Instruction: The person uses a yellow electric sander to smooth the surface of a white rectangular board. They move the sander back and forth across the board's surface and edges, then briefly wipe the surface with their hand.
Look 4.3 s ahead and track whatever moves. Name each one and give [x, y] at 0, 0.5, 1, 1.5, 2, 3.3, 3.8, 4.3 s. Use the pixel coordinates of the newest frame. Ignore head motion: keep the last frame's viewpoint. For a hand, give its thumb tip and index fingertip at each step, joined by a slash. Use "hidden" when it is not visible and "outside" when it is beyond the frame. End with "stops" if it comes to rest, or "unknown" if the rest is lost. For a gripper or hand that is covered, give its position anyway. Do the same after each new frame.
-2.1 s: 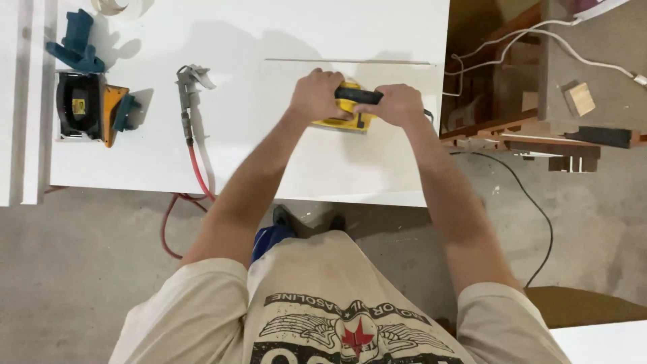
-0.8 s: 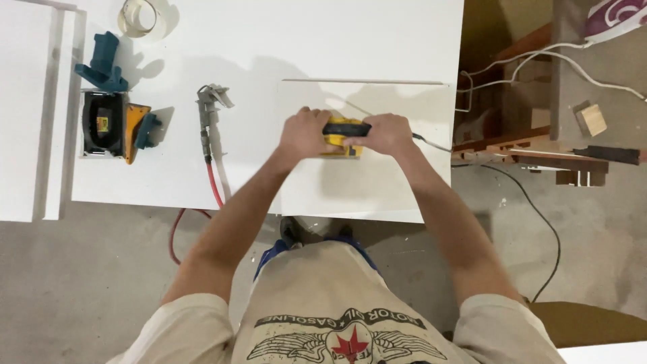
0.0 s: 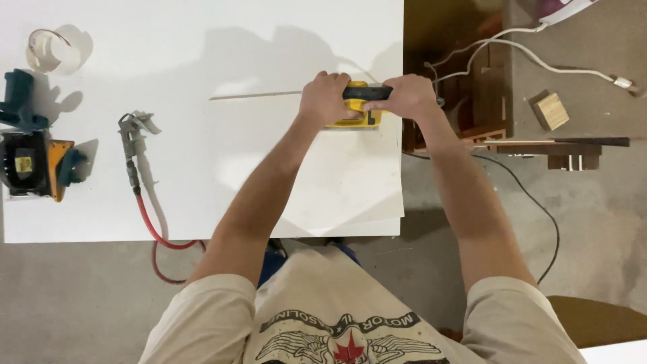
yellow electric sander: [354, 104] [337, 106] [349, 121] [353, 140] [356, 153] [347, 184] [344, 200] [341, 203]
left hand: [363, 117]/[348, 86] [344, 120]/[321, 87] [356, 138]/[334, 105] [360, 157]/[336, 124] [364, 170]/[342, 137] [354, 198]/[336, 166] [354, 220]/[334, 181] [348, 222]/[330, 183]
right hand: [362, 109]/[384, 98] [343, 111]/[362, 99] [354, 129]/[374, 115] [363, 148]/[378, 134] [364, 166]/[381, 151] [355, 197]/[376, 182] [349, 214]/[369, 196] [345, 219]/[366, 202]

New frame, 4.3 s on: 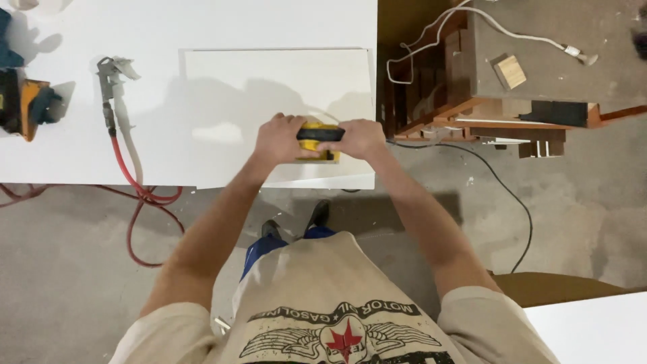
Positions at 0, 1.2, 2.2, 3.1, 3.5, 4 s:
yellow electric sander: [314, 141] [332, 155] [350, 155] [308, 158] [294, 158] [267, 151]
left hand: [321, 158]/[305, 124] [335, 173]/[320, 140] [355, 172]/[340, 139] [316, 177]/[299, 142] [302, 175]/[284, 143] [274, 166]/[257, 135]
right hand: [318, 151]/[339, 142] [335, 166]/[358, 158] [357, 165]/[375, 156] [311, 169]/[332, 155] [297, 169]/[319, 155] [270, 162]/[294, 151]

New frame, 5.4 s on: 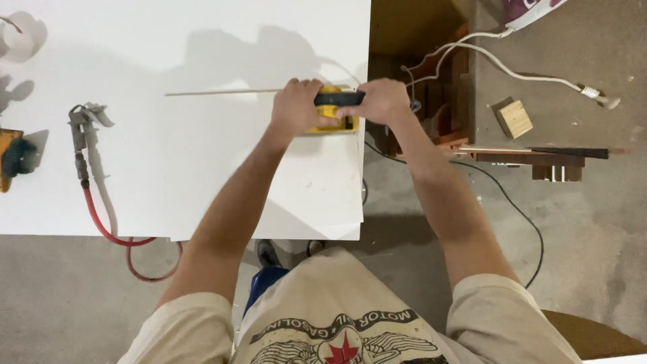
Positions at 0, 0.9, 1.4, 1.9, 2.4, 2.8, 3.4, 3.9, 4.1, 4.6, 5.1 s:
yellow electric sander: [330, 108] [326, 129] [319, 114] [328, 101] [340, 108] [336, 128] [330, 156] [335, 166] [325, 171] [333, 177] [341, 203]
left hand: [339, 127]/[320, 90] [333, 147]/[312, 111] [327, 131]/[306, 97] [337, 114]/[316, 82] [348, 126]/[327, 92] [345, 147]/[324, 113] [335, 174]/[316, 137] [341, 185]/[325, 147] [333, 191]/[316, 152] [340, 194]/[322, 157] [347, 224]/[331, 185]
right hand: [337, 116]/[359, 104] [330, 139]/[352, 129] [324, 120]/[346, 107] [333, 104]/[356, 95] [345, 115]/[370, 107] [342, 138]/[363, 126] [335, 167]/[356, 153] [340, 177]/[365, 163] [332, 183]/[353, 169] [335, 188]/[359, 169] [346, 218]/[368, 202]

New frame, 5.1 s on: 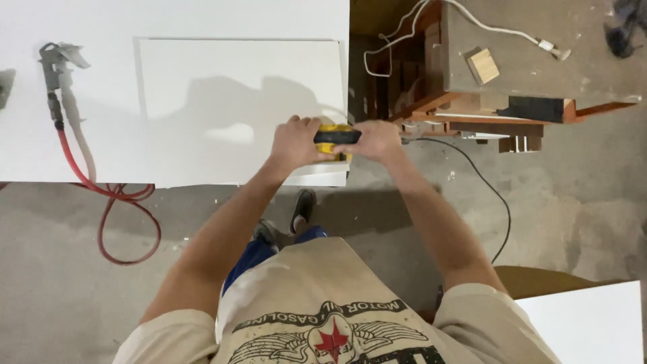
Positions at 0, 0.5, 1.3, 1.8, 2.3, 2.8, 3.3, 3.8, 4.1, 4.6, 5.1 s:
yellow electric sander: [329, 142] [317, 146] [318, 144] [318, 54] [265, 46] [316, 43] [223, 46] [230, 104] [282, 107] [239, 139] [284, 130]
left hand: [336, 160]/[318, 126] [323, 166]/[305, 133] [323, 164]/[306, 131] [328, 68]/[306, 38] [277, 58]/[253, 30] [325, 57]/[308, 27] [230, 57]/[211, 28] [239, 123]/[216, 87] [287, 127]/[280, 94] [245, 159]/[233, 125] [72, 118]/[46, 121]
right hand: [335, 152]/[354, 141] [323, 156]/[342, 144] [323, 156]/[342, 143] [324, 54]/[346, 49] [271, 45]/[293, 39] [322, 43]/[344, 37] [225, 45]/[251, 35] [235, 115]/[252, 103] [275, 119]/[297, 114] [235, 155]/[260, 144] [290, 140]/[313, 145]

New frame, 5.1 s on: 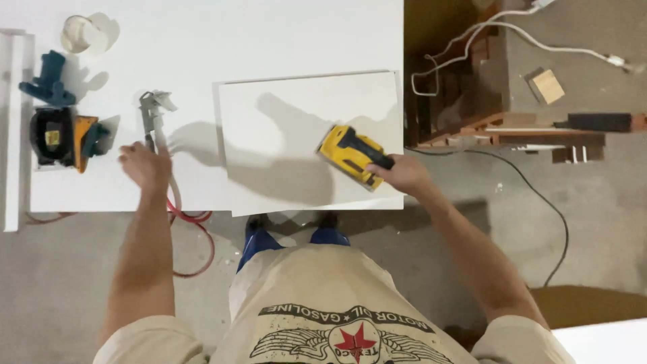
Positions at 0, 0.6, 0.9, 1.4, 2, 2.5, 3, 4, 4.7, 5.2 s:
yellow electric sander: [355, 158] [386, 236] [335, 279] [315, 307] [307, 299] [309, 294] [306, 293] [317, 272] [349, 132] [290, 108]
metal air blow gun with red hose: [149, 119] [160, 114] [186, 152] [225, 220] [284, 106] [178, 114] [279, 188] [137, 93] [135, 112] [141, 114]
left hand: [163, 148]/[143, 152] [165, 112]/[178, 110] [201, 159]/[199, 159] [233, 232]/[235, 219] [297, 109]/[294, 109] [192, 116]/[187, 122] [290, 198]/[290, 189] [146, 87]/[150, 94] [172, 130]/[163, 143] [280, 175]/[276, 174]
right hand: [363, 168]/[380, 171] [387, 256]/[379, 271] [331, 301]/[321, 312] [308, 331]/[299, 336] [299, 321]/[288, 327] [301, 319]/[290, 325] [298, 313]/[287, 323] [312, 293]/[300, 310] [361, 144]/[383, 161] [307, 113]/[320, 100]

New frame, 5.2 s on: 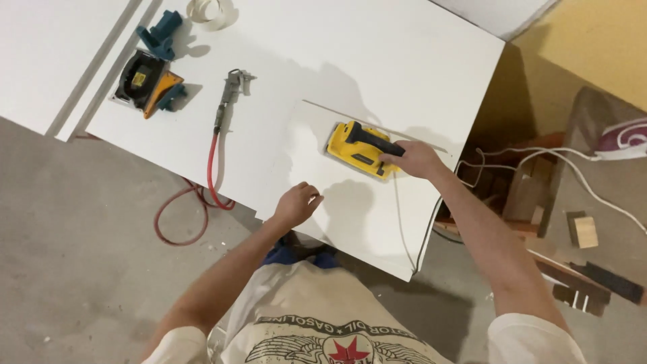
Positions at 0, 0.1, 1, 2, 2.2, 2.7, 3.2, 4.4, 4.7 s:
yellow electric sander: [363, 149] [353, 147] [362, 152] [337, 125] [340, 125] [342, 123] [339, 131] [342, 194] [342, 195]
left hand: [321, 199]/[317, 196] [323, 185]/[320, 177] [376, 167]/[374, 132] [359, 138]/[344, 105] [364, 137]/[350, 105] [365, 136]/[354, 103] [361, 146]/[350, 112] [370, 218]/[357, 181] [368, 217]/[359, 178]
right hand: [377, 160]/[390, 154] [370, 160]/[381, 152] [400, 183]/[424, 152] [365, 141]/[383, 135] [369, 140]/[387, 135] [371, 142]/[386, 137] [365, 149]/[380, 143] [372, 219]/[388, 216] [369, 218]/[384, 214]

